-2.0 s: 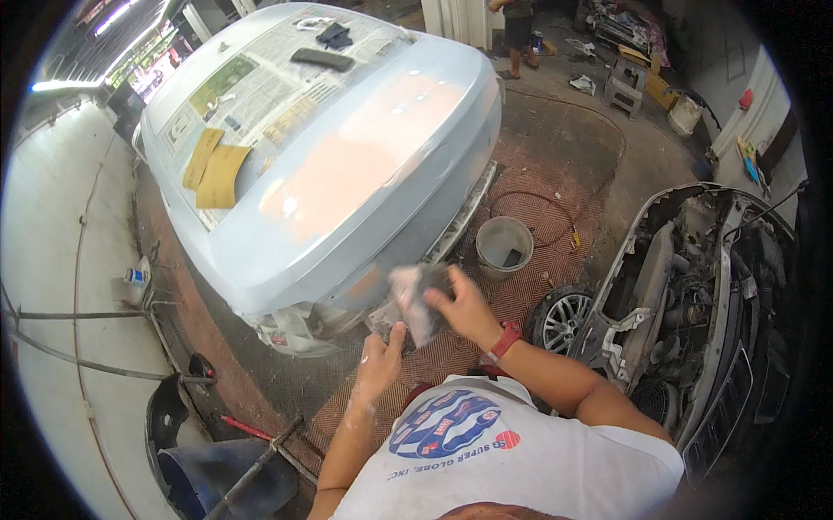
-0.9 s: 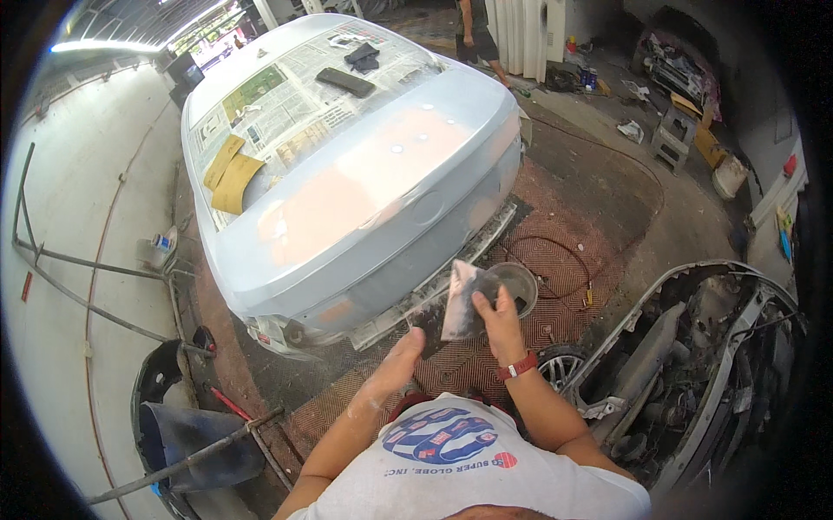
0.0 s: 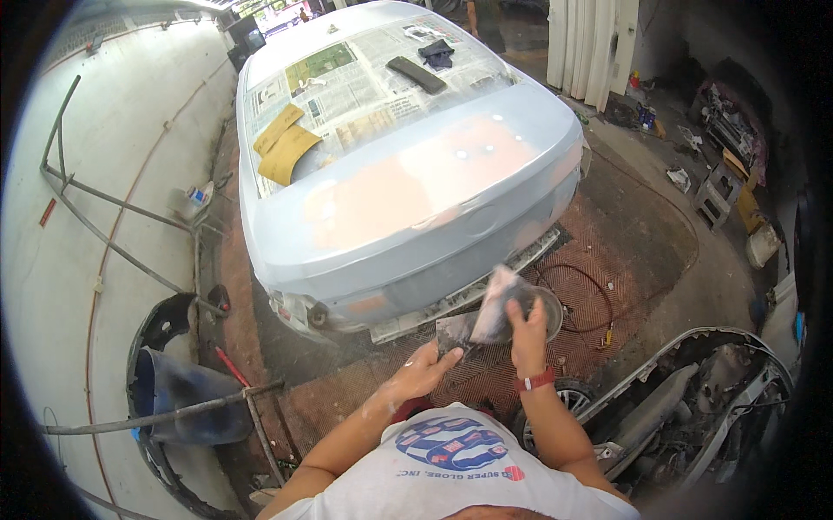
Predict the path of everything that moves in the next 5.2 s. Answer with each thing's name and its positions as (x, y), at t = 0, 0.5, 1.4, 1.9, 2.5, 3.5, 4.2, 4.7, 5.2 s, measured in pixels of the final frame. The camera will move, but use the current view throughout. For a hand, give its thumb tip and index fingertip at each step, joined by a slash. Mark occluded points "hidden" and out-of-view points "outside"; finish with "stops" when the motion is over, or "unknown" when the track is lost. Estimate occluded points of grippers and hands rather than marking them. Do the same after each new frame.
metal putty spreader: (457, 331) (449, 323) (437, 305) (431, 317) (416, 317) (415, 315) (420, 318) (423, 319) (439, 359)
metal putty spreader: (504, 305) (480, 310) (491, 304) (475, 306) (471, 307) (500, 299) (486, 305) (485, 299) (442, 326)
left hand: (458, 349)/(459, 342) (449, 333)/(453, 327) (432, 320)/(416, 281) (451, 332)/(445, 306) (447, 335)/(435, 313) (420, 334)/(416, 312) (429, 336)/(421, 314) (441, 339)/(432, 318) (450, 366)/(446, 354)
right hand: (494, 313)/(501, 295) (494, 300)/(500, 285) (504, 294)/(513, 285) (483, 290)/(488, 282) (480, 291)/(493, 276) (508, 286)/(512, 275) (491, 296)/(504, 284) (484, 292)/(496, 279) (455, 321)/(466, 293)

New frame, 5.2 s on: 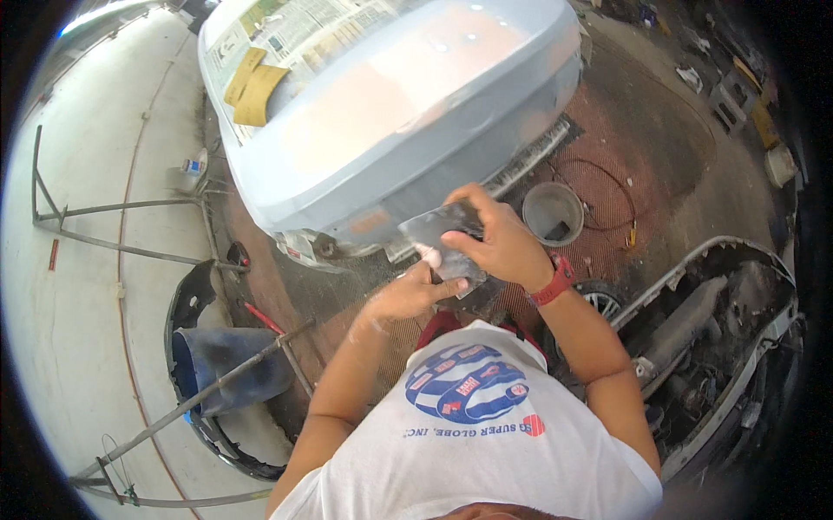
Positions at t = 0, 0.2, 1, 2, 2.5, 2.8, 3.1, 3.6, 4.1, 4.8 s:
metal putty spreader: (449, 274) (417, 232) (429, 240) (420, 223) (437, 239) (430, 249) (448, 259) (443, 265) (399, 236) (341, 211)
metal putty spreader: (442, 237) (464, 228) (472, 244) (477, 247) (483, 217) (465, 232) (502, 207) (499, 221) (510, 266) (514, 174)
left hand: (461, 281)/(456, 267) (420, 239)/(441, 228) (460, 256)/(438, 260) (429, 250)/(421, 226) (453, 256)/(441, 239) (459, 271)/(452, 256) (453, 274)/(446, 262) (434, 264)/(431, 253) (403, 240)/(406, 239) (353, 236)/(338, 213)
right hand: (456, 229)/(464, 196) (469, 213)/(478, 190) (482, 217)/(490, 199) (490, 228)/(473, 232) (489, 205)/(498, 187) (466, 224)/(477, 201) (505, 202)/(521, 184) (502, 215)/(498, 198) (519, 254)/(517, 241) (503, 198)/(519, 200)

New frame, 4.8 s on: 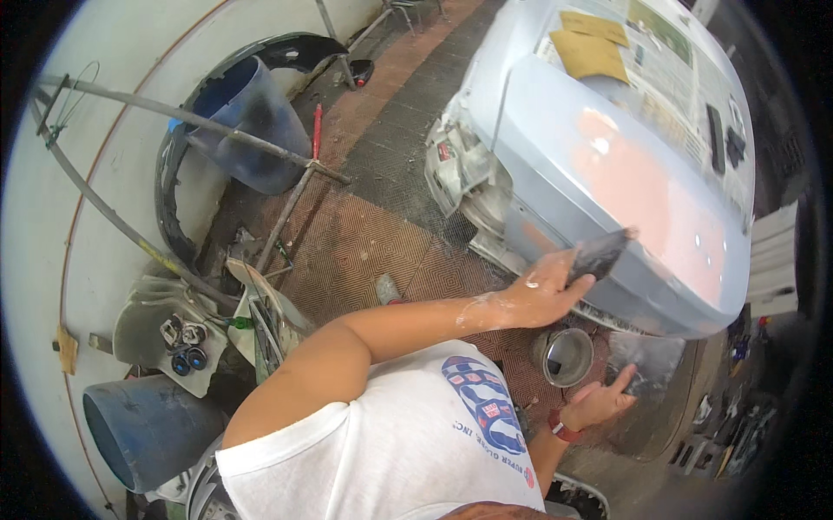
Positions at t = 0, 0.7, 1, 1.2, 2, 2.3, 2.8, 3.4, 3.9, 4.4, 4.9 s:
metal putty spreader: (599, 256) (279, 133) (230, 176) (226, 188) (242, 225) (227, 212) (207, 226) (258, 166) (320, 137) (349, 120) (360, 143)
metal putty spreader: (644, 365) (411, 68) (273, 93) (232, 131) (259, 220) (249, 203) (237, 180) (293, 136) (358, 124) (413, 127) (398, 165)
left hand: (583, 281)/(590, 249) (282, 138)/(291, 138) (235, 175)/(237, 176) (233, 185)/(230, 187) (255, 210)/(252, 218) (230, 206)/(231, 215) (207, 224)/(213, 226) (256, 168)/(265, 166) (307, 134)/(325, 138) (338, 127)/(350, 120) (354, 154)/(370, 153)
right hand: (627, 367)/(623, 373) (400, 84)/(410, 84) (269, 108)/(273, 102) (240, 137)/(225, 126) (259, 196)/(233, 207) (217, 169)/(209, 172) (232, 173)/(237, 170) (293, 129)/(300, 128) (359, 118)/(373, 123) (414, 127)/(429, 127) (405, 164)/(428, 164)

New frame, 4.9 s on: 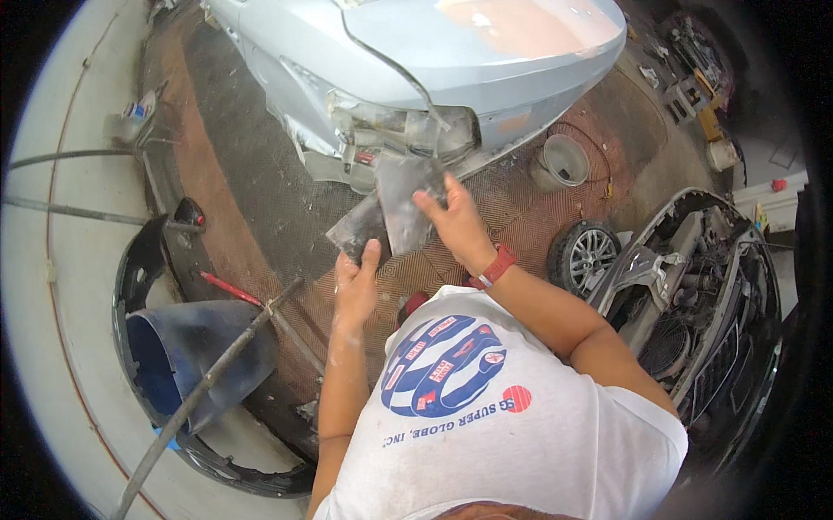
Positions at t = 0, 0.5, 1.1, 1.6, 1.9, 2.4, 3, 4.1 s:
metal putty spreader: (358, 230) (484, 178) (556, 135) (566, 134) (570, 138) (569, 140) (584, 122) (569, 138)
metal putty spreader: (410, 200) (525, 161) (591, 153) (585, 151) (581, 138) (595, 124) (594, 153) (607, 131)
left hand: (374, 241)/(372, 226) (507, 189)/(492, 187) (566, 150)/(550, 131) (590, 156)/(571, 151) (591, 156)/(569, 151) (564, 123)/(558, 124) (585, 134)/(568, 96) (588, 158)/(566, 143)
right hand: (420, 192)/(425, 171) (538, 156)/(539, 146) (604, 151)/(590, 146) (593, 150)/(590, 135) (596, 137)/(591, 131) (609, 137)/(599, 129) (606, 147)/(604, 146) (612, 123)/(614, 112)

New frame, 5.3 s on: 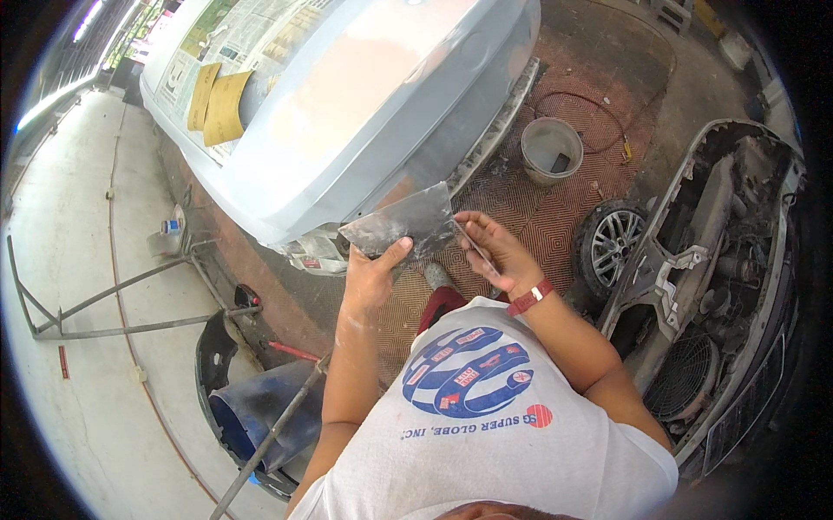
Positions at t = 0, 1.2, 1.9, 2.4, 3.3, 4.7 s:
metal putty spreader: (401, 221) (400, 237) (406, 219) (410, 225) (410, 241) (423, 241)
metal putty spreader: (474, 247) (436, 218) (466, 208) (460, 214) (443, 224) (468, 190)
left hand: (408, 240)/(394, 213) (440, 243)/(431, 232) (416, 232)/(408, 210) (432, 231)/(427, 232) (450, 249)/(440, 244) (433, 232)/(416, 217)
right hand: (471, 226)/(457, 219) (439, 212)/(450, 173) (475, 198)/(477, 175) (472, 191)/(486, 169) (442, 218)/(452, 185) (467, 179)/(487, 150)

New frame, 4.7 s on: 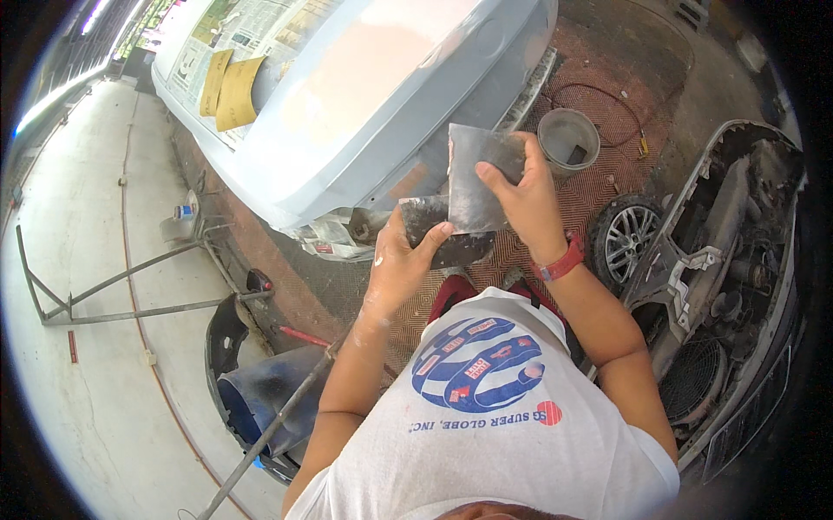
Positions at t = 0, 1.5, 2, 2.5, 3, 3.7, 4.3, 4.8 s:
metal putty spreader: (436, 229) (426, 223) (417, 205) (425, 211) (431, 238) (440, 226) (375, 203) (416, 215)
metal putty spreader: (483, 178) (454, 214) (476, 212) (492, 175) (485, 176) (506, 229) (484, 217) (458, 220)
left hand: (446, 220)/(429, 204) (407, 220)/(427, 212) (425, 219)/(419, 207) (442, 228)/(429, 219) (435, 247)/(426, 239) (441, 242)/(423, 227) (369, 209)/(359, 196) (435, 228)/(429, 216)
right hand: (482, 167)/(503, 139) (460, 195)/(462, 175) (489, 199)/(469, 202) (493, 164)/(501, 153) (486, 173)/(494, 152) (518, 224)/(510, 202) (490, 227)/(490, 221) (471, 195)/(478, 177)

